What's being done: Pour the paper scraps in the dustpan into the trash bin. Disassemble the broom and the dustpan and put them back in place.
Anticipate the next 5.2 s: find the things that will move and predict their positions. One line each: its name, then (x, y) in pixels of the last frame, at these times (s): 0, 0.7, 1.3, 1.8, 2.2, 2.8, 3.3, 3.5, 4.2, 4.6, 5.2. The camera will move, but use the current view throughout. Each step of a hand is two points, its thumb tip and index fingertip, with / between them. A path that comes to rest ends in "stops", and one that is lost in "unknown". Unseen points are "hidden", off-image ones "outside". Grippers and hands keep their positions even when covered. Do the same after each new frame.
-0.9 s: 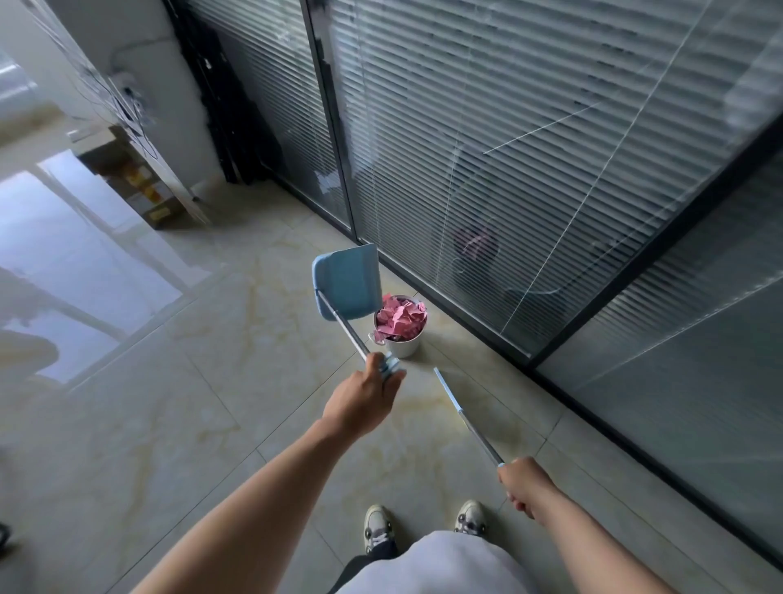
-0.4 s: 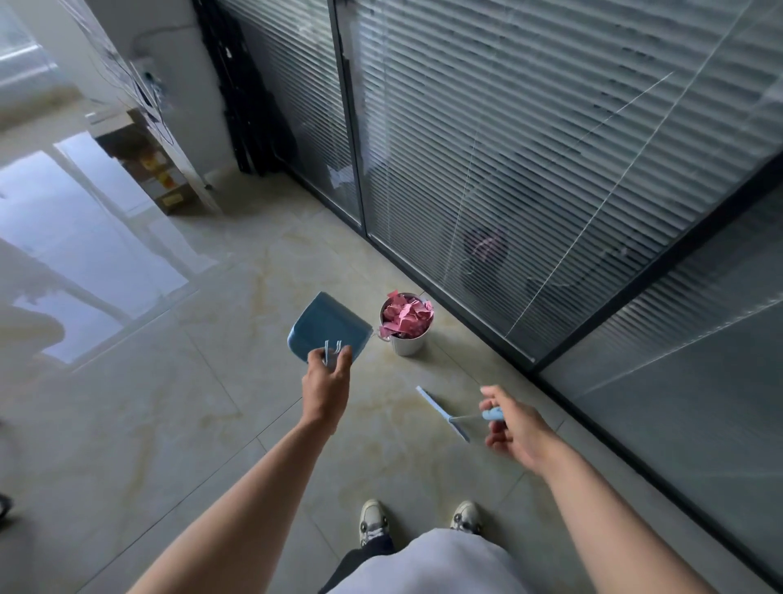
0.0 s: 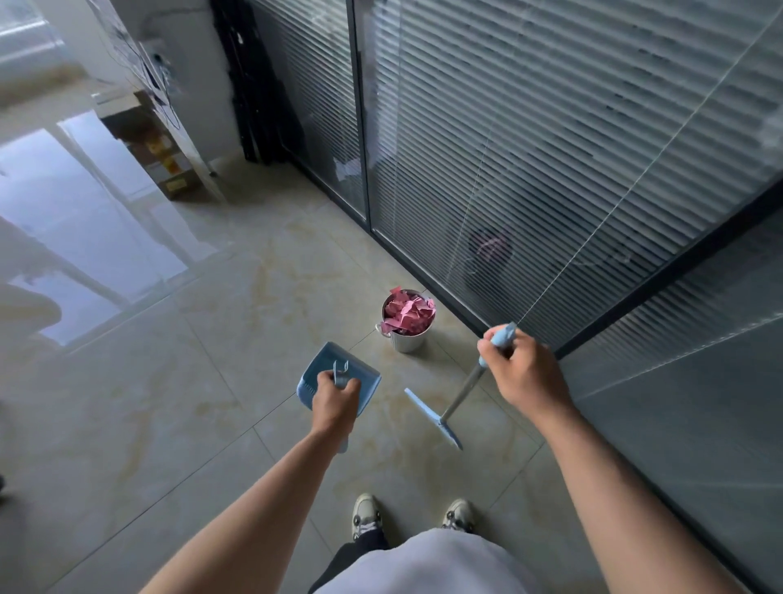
blue long-handled dustpan: (340, 371) (404, 426) (397, 429) (407, 426) (410, 426) (420, 411) (458, 442) (469, 448) (481, 466) (459, 449) (523, 406)
blue broom with metal pole: (466, 389) (394, 362) (393, 368) (389, 363) (381, 348) (382, 348) (374, 315) (370, 317) (421, 327) (460, 365) (499, 392)
left hand: (353, 380)/(345, 376) (389, 407)/(376, 373) (392, 420)/(392, 375) (389, 418)/(393, 379) (382, 409)/(393, 380) (395, 405)/(401, 380) (398, 371)/(400, 348) (402, 373)/(400, 352) (439, 388)/(446, 364) (470, 423)/(462, 392) (523, 418)/(508, 403)
right hand: (485, 340)/(488, 355) (406, 292)/(424, 308) (393, 303)/(411, 316) (378, 298)/(400, 310) (427, 385)/(419, 376) (406, 426)/(402, 441) (405, 446)/(413, 448) (397, 422)/(413, 427) (419, 428)/(427, 435) (479, 431)/(472, 442) (510, 438)/(501, 429)

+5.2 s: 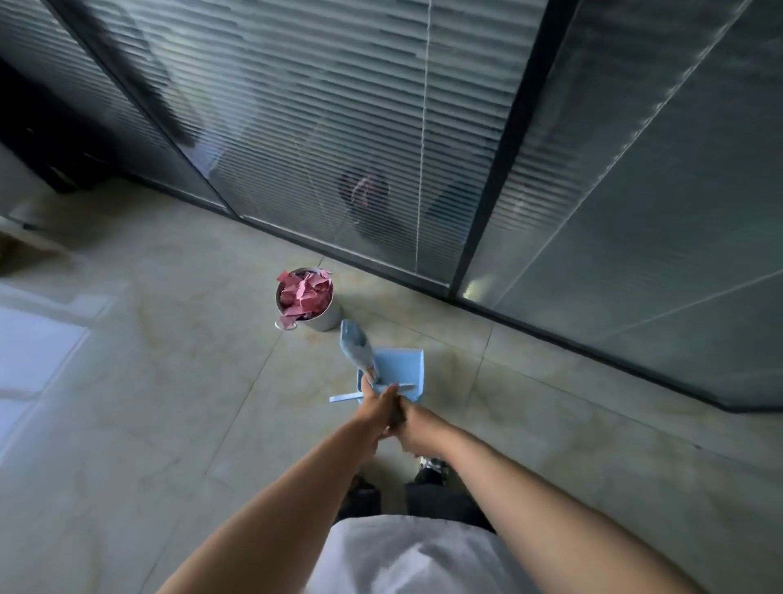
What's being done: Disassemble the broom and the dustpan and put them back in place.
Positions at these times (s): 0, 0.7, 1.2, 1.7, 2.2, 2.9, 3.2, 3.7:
blue long-handled dustpan: (398, 372) (423, 355) (447, 362) (461, 367) (459, 363) (446, 361) (431, 329) (421, 283)
blue broom with metal pole: (369, 370) (457, 391) (452, 394) (443, 394) (446, 391) (456, 388) (451, 351) (456, 300)
left hand: (400, 387)/(387, 374) (411, 396)/(417, 371) (397, 379)/(402, 373) (415, 353)/(424, 348) (425, 362)/(434, 360) (425, 364)/(430, 373) (394, 334)/(403, 337) (357, 291)/(365, 291)
right hand: (389, 416)/(384, 406) (451, 420)/(462, 414) (461, 422)/(464, 421) (459, 423)/(469, 419) (444, 420)/(452, 425) (437, 415)/(440, 416) (428, 376)/(434, 377) (430, 320)/(438, 326)

